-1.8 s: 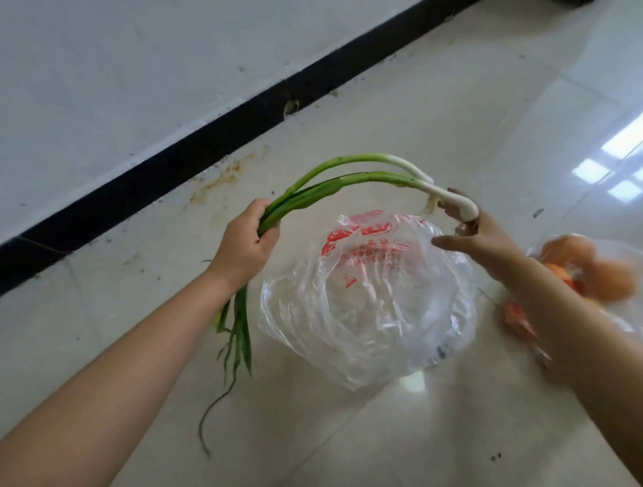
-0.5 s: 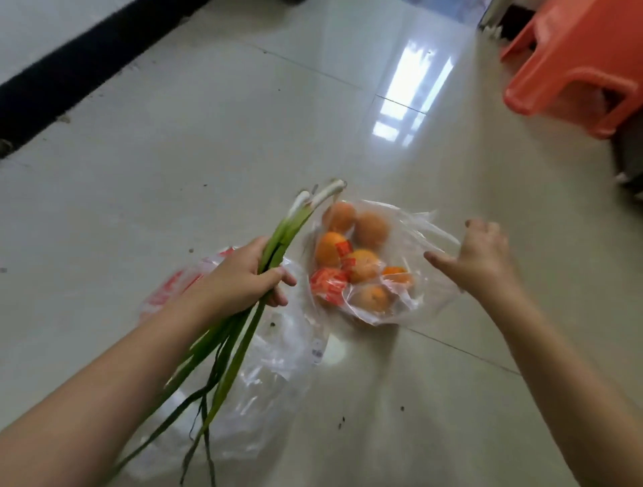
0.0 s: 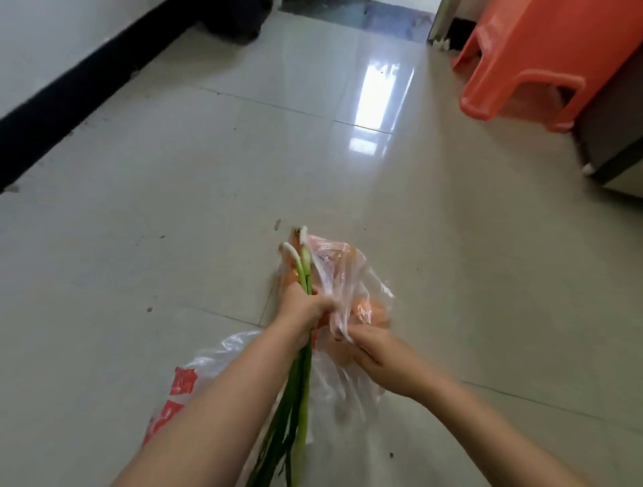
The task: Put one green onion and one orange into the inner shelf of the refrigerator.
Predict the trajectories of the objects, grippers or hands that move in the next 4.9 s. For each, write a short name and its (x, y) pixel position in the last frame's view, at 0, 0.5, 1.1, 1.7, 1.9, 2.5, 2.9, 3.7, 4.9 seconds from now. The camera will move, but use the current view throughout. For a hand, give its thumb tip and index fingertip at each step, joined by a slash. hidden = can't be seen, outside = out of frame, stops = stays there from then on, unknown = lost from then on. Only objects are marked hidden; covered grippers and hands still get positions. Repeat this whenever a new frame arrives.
bunch of green onions: (299, 362) (262, 275) (196, 325) (187, 333) (152, 356) hidden hidden hidden hidden
small clear plastic fruit bag: (340, 296) (333, 301) (331, 306) (328, 308) (322, 299) hidden hidden hidden hidden
left hand: (339, 302)/(323, 285) (291, 288)/(268, 269) (272, 272)/(260, 278) (282, 282)/(264, 279) (266, 271)/(254, 276) unknown
right hand: (338, 344)/(337, 349) (352, 336)/(341, 319) (374, 311)/(376, 299) (369, 345)/(363, 291) (365, 350)/(366, 286) unknown

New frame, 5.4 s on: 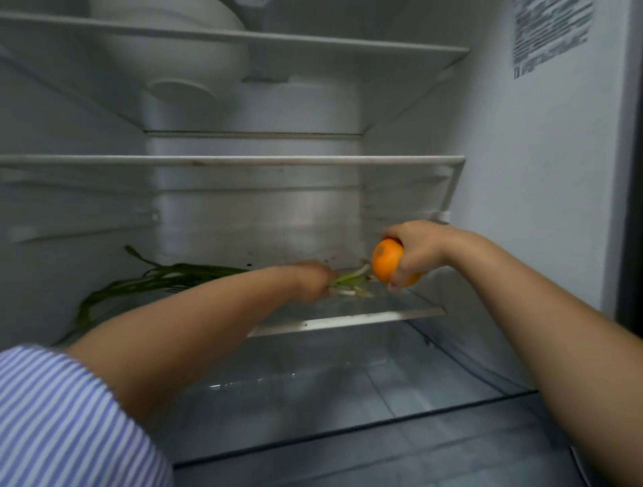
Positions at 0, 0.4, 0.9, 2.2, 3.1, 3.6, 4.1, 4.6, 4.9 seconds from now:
bunch of green onions: (216, 274) (253, 284) (239, 282) (266, 323) stops
orange: (392, 261) (334, 278) (132, 431) (129, 479) stops
clear refrigerator drawer: (382, 457) (382, 457) (382, 457) outside outside outside hidden hidden hidden
left hand: (332, 292)/(335, 281) (247, 291)/(243, 286) (99, 339)/(112, 328) (162, 439)/(153, 458) unknown
right hand: (383, 288)/(376, 246) (333, 305)/(314, 263) (154, 450)/(139, 408) (274, 412)/outside outside outside/(287, 483) outside outside outside

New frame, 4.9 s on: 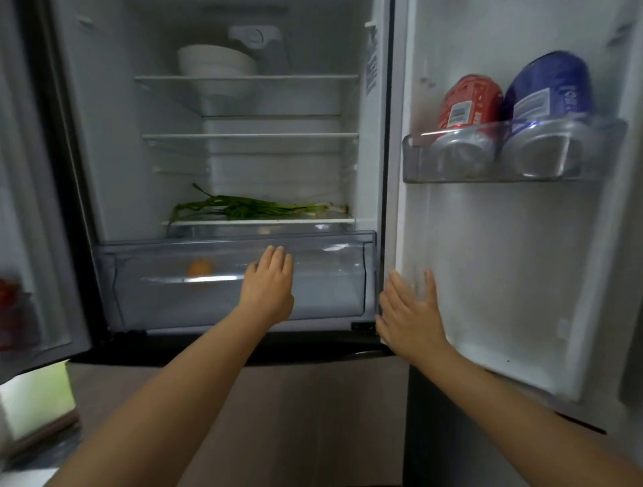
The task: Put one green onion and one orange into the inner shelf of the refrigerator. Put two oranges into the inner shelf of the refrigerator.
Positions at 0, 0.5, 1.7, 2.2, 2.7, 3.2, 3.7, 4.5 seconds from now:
clear refrigerator drawer: (236, 281) (252, 285) stops
right refrigerator door: (512, 201) (393, 230) stops
left hand: (287, 284)/(288, 244) (59, 395)/(66, 364) unknown
right hand: (382, 309)/(397, 297) (195, 360)/(196, 324) unknown

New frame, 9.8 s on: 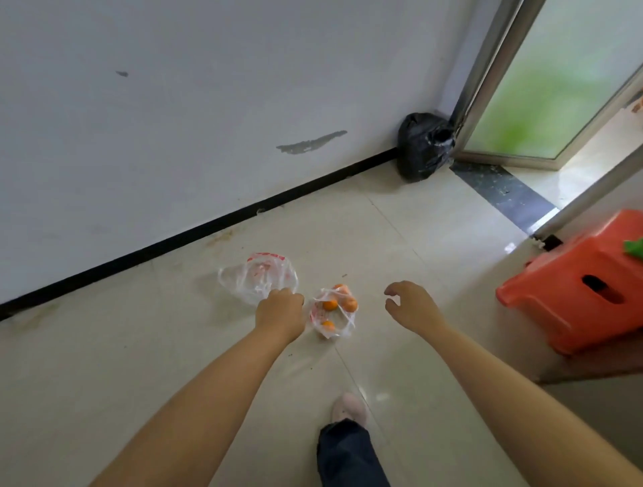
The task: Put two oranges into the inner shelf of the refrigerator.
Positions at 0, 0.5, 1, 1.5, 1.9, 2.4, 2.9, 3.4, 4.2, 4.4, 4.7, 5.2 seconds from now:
orange: (328, 325) (328, 325) (330, 327) (330, 325) (333, 285) (330, 291) (330, 289) (456, 222) hidden hidden hidden hidden
orange: (349, 304) (349, 304) (349, 304) (349, 304) (346, 305) (347, 307) (357, 307) (501, 241) hidden hidden hidden hidden
left hand: (296, 304)/(299, 300) (309, 300)/(310, 304) (325, 322)/(326, 316) (324, 340)/(331, 320) (333, 298)/(333, 278) (334, 297)/(330, 282) (331, 297)/(333, 277) (456, 238)/(476, 198) unknown
right hand: (390, 300)/(386, 292) (358, 308)/(356, 307) (350, 329)/(344, 323) (346, 312)/(342, 305) (350, 308)/(345, 308) (341, 312)/(348, 300) (348, 312)/(360, 294) (474, 248)/(515, 214) unknown

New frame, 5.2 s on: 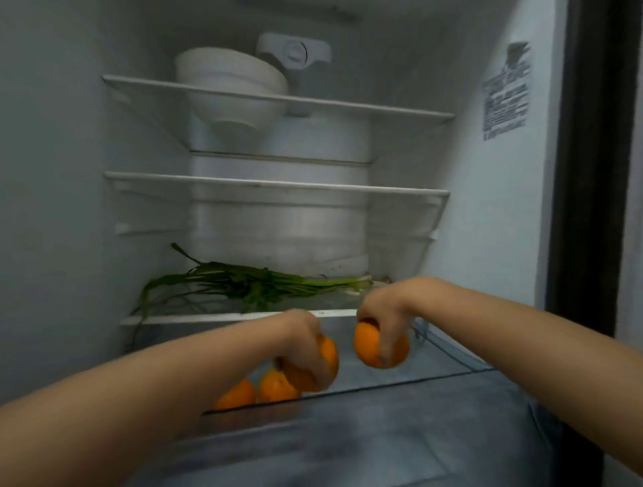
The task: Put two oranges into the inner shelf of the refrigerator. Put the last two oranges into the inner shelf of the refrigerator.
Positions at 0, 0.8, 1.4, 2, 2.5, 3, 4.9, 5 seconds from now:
orange: (311, 362) (325, 386) (324, 383) (392, 463) hidden hidden hidden hidden
orange: (381, 342) (361, 381) (363, 376) hidden hidden hidden hidden hidden
left hand: (330, 376)/(308, 349) (339, 395)/(320, 375) (325, 377)/(306, 364) outside/(180, 448) unknown
right hand: (379, 362)/(367, 332) (366, 395)/(347, 368) (355, 374)/(349, 350) (318, 413)/(303, 383) unknown

